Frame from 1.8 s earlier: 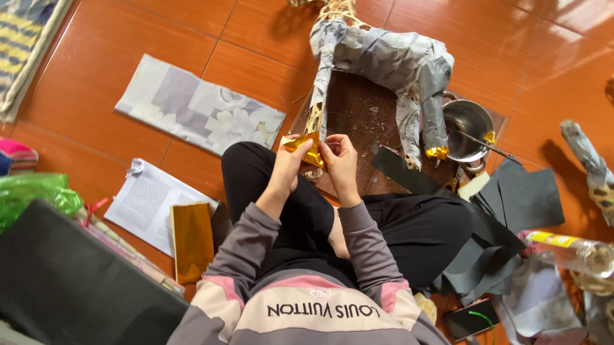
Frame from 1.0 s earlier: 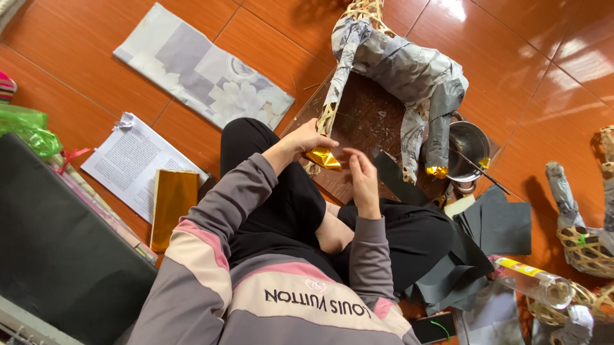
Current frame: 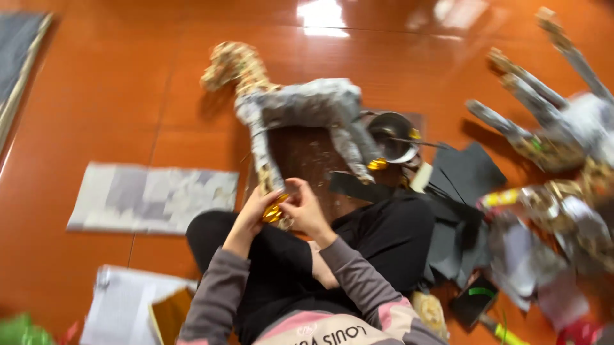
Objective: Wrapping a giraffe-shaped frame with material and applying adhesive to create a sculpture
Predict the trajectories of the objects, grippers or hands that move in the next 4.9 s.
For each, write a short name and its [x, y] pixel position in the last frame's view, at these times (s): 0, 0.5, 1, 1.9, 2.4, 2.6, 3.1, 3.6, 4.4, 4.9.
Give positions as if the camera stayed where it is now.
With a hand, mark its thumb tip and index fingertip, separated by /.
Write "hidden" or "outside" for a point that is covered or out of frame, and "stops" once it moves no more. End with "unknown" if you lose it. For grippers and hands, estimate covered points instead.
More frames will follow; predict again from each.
paper-covered bamboo giraffe frame: [297, 105] [298, 106] [300, 107] [293, 104] [282, 99] [280, 100] [294, 100] [300, 102] [300, 110] [301, 110]
gold foil piece: [273, 211] [271, 214] [269, 212] [260, 211] [250, 206] [244, 206] [251, 209] [259, 202] [275, 214] [272, 212]
wooden glue stick: hidden hidden [279, 159] [371, 167] [375, 164] [378, 163] [414, 157] stops
long dark gray paper strip: [363, 188] [363, 188] [363, 188] [363, 188] [363, 188] [350, 183] [393, 156] [377, 155] [395, 143] [322, 182]
left hand: [284, 188]/[276, 184] [281, 192]/[279, 187] [278, 195]/[275, 183] [268, 188]/[266, 180] [252, 181]/[254, 178] [245, 181]/[247, 177] [256, 184]/[258, 178] [264, 178]/[267, 174] [277, 189]/[278, 186] [256, 190]/[232, 180]
right hand: [280, 205]/[286, 180] [284, 202]/[285, 180] [294, 185]/[289, 180] [357, 198]/[360, 200] [353, 190]/[358, 183] [360, 182]/[361, 175] [400, 143]/[402, 141] [370, 143]/[373, 140] [402, 129]/[402, 120] [325, 177]/[326, 175]

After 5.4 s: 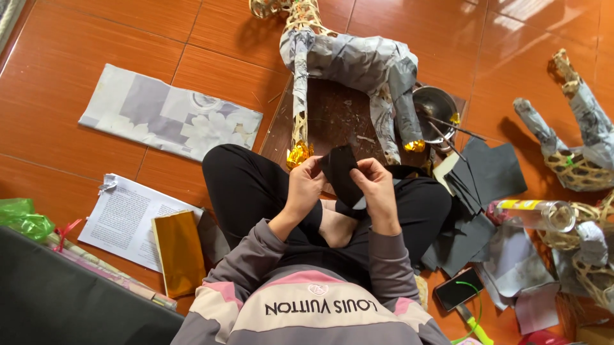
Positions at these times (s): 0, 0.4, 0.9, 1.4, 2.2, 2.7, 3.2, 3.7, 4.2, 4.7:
long dark gray paper strip: [341, 172] [343, 175] [334, 190] [331, 187] [347, 158] [322, 117] [362, 120] [331, 148] [340, 148] [337, 145]
long dark gray paper strip: hidden hidden hidden hidden [423, 155] [502, 187] [464, 121] stops
left hand: [330, 167]/[333, 159] [345, 190]/[331, 154] [334, 183]/[333, 168] [330, 182]/[330, 165] [289, 156]/[288, 159] [256, 104]/[256, 104] [321, 106]/[316, 106] [264, 140]/[260, 136] [302, 152]/[295, 132] [301, 156]/[298, 142]
right hand: [347, 169]/[353, 167] [352, 167]/[354, 168] [352, 170]/[348, 168] [346, 176]/[345, 173] [430, 151]/[431, 150] [587, 271]/[584, 259] [448, 230]/[448, 221] [326, 153]/[322, 164] [332, 145]/[323, 163] [332, 140]/[325, 161]

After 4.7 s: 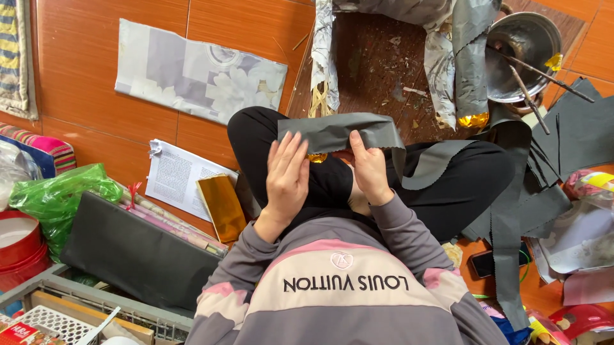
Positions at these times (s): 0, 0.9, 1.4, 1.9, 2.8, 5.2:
paper-covered bamboo giraffe frame: [386, 8] [389, 11] [380, 8] [393, 5] outside outside
long dark gray paper strip: [360, 131] [358, 135] [367, 136] [362, 131] [246, 118] [274, 112]
left hand: [311, 158]/[308, 141] [332, 137]/[313, 120] [327, 145]/[309, 117] [315, 137]/[295, 105] [256, 146]/[257, 147] [232, 84]/[241, 83]
right hand: [353, 128]/[344, 152] [342, 131]/[337, 150] [301, 124]/[309, 123] [305, 121]/[310, 116] [306, 115]/[306, 114] [305, 108]/[294, 116]

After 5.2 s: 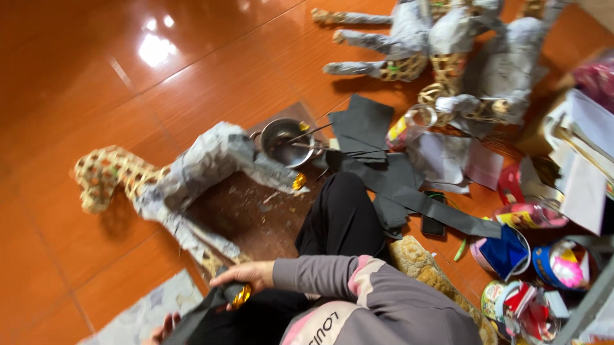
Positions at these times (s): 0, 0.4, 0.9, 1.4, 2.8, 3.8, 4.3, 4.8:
paper-covered bamboo giraffe frame: [197, 172] [186, 179] [180, 188] [178, 193] [169, 200] [190, 179] [192, 177] [188, 183]
long dark gray paper strip: [200, 312] [185, 319] [154, 329] outside [112, 343] [236, 257] [253, 244] [234, 282]
left hand: [156, 330]/[161, 321] [155, 326]/[158, 322] [141, 329]/[129, 331] outside outside [239, 266]/[227, 268] [241, 273]/[228, 271] [228, 274]/[217, 271]
right hand: [211, 286]/[211, 299] [211, 282]/[209, 287] [216, 282]/[217, 290] [214, 281]/[217, 291] [215, 311]/[198, 285] [233, 261]/[229, 243] [267, 230]/[274, 241] [216, 273]/[221, 272]

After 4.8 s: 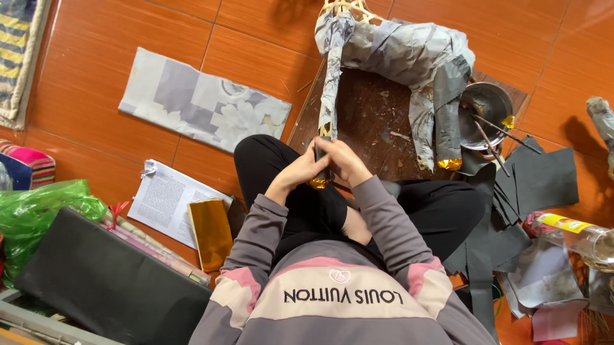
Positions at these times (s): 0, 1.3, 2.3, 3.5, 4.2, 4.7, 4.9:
long dark gray paper strip: [323, 158] [412, 94] [367, 120] [366, 133] [346, 138] [310, 129] [305, 117]
left hand: [336, 152]/[323, 137] [392, 164]/[407, 138] [327, 161]/[320, 154] [331, 143]/[321, 127] [334, 154]/[324, 136] [322, 131]/[288, 109] [284, 99]/[240, 78]
right hand: [318, 137]/[317, 139] [326, 145]/[328, 143] [367, 123]/[368, 114] [337, 138]/[338, 143] [345, 140]/[338, 134] [313, 126]/[318, 121] [311, 126]/[321, 110]

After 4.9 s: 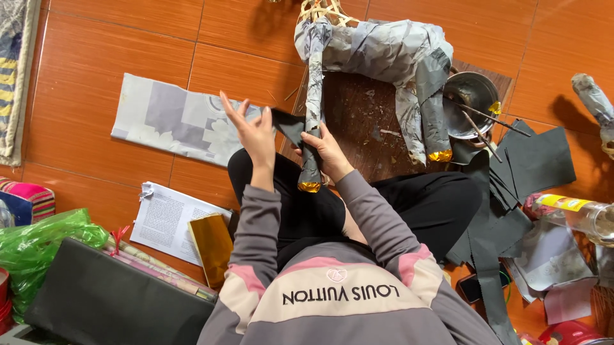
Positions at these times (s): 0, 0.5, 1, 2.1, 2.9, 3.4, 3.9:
long dark gray paper strip: [290, 126] [294, 116] [272, 116] [350, 129] [342, 132] [284, 119] [354, 69]
left hand: [266, 111]/[221, 95] [299, 132]/[265, 98] [256, 93]/[233, 81] [318, 134]/[309, 123] [323, 142]/[305, 119] [320, 140]/[289, 105] [355, 100]/[346, 46]
right hand: [296, 134]/[306, 117] [297, 134]/[309, 116] [297, 136]/[314, 115] [325, 122]/[326, 133] [314, 127]/[314, 119] [302, 108]/[300, 116] [319, 127]/[326, 120]

